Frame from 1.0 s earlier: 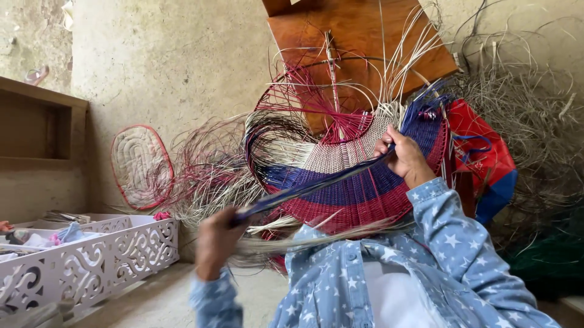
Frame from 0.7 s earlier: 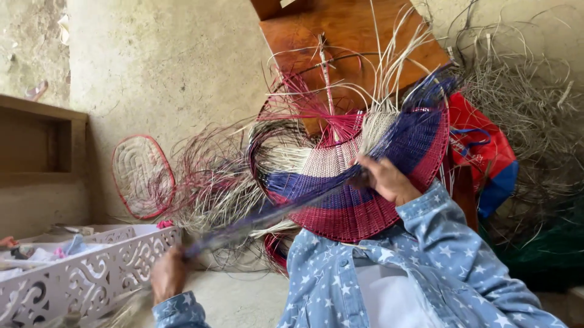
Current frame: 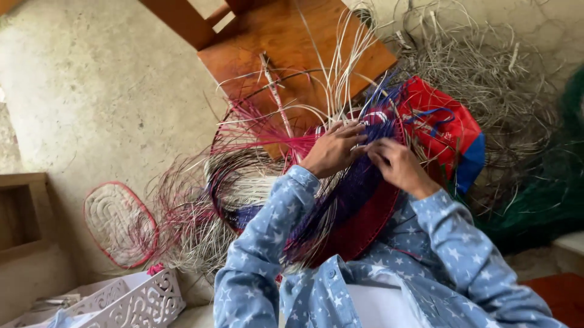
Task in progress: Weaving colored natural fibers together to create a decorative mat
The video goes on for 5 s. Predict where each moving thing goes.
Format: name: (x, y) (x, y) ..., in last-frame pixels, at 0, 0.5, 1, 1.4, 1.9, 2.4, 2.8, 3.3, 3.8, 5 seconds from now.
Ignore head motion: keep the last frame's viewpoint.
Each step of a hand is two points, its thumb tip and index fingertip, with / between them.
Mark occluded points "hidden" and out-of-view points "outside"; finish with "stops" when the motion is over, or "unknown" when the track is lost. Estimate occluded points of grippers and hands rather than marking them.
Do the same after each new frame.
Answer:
red, blue and cream woven mat: (333, 196) (347, 180) (347, 178) (346, 178) (354, 177) (355, 175) (354, 173) (352, 170) (354, 166) (359, 164)
single red fiber strand: hidden hidden hidden hidden hidden (405, 105) (435, 104) (437, 101) (503, 106) hidden
left hand: (367, 147)/(369, 128) (408, 112)/(405, 111) (401, 111)/(391, 106) (398, 100)/(392, 101) (391, 84)/(383, 90) (393, 97)/(390, 87) (398, 89)/(387, 91) (395, 90)/(391, 86) (398, 86)/(404, 85) (403, 103)/(405, 100)
right hand: (372, 151)/(368, 146) (401, 127)/(403, 119) (402, 124)/(403, 116) (399, 124)/(402, 116) (401, 92)/(395, 97) (409, 104)/(407, 104) (457, 105)/(452, 112) (485, 88)/(484, 89) outside/(573, 122) (416, 91)/(416, 99)

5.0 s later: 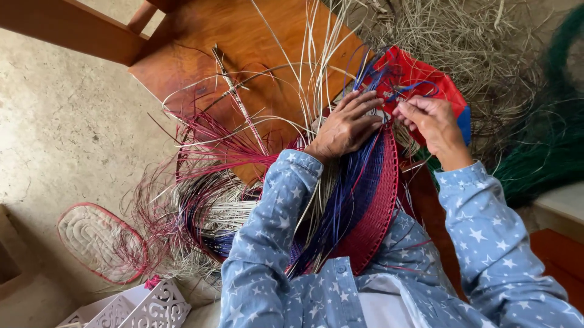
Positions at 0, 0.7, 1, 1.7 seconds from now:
left hand: (383, 126)/(384, 120) (383, 121)/(383, 117) (377, 126)/(380, 124) (374, 108)/(376, 109)
right hand: (396, 102)/(397, 111) (394, 118)/(391, 106) (386, 132)/(384, 119) (384, 130)/(382, 119)

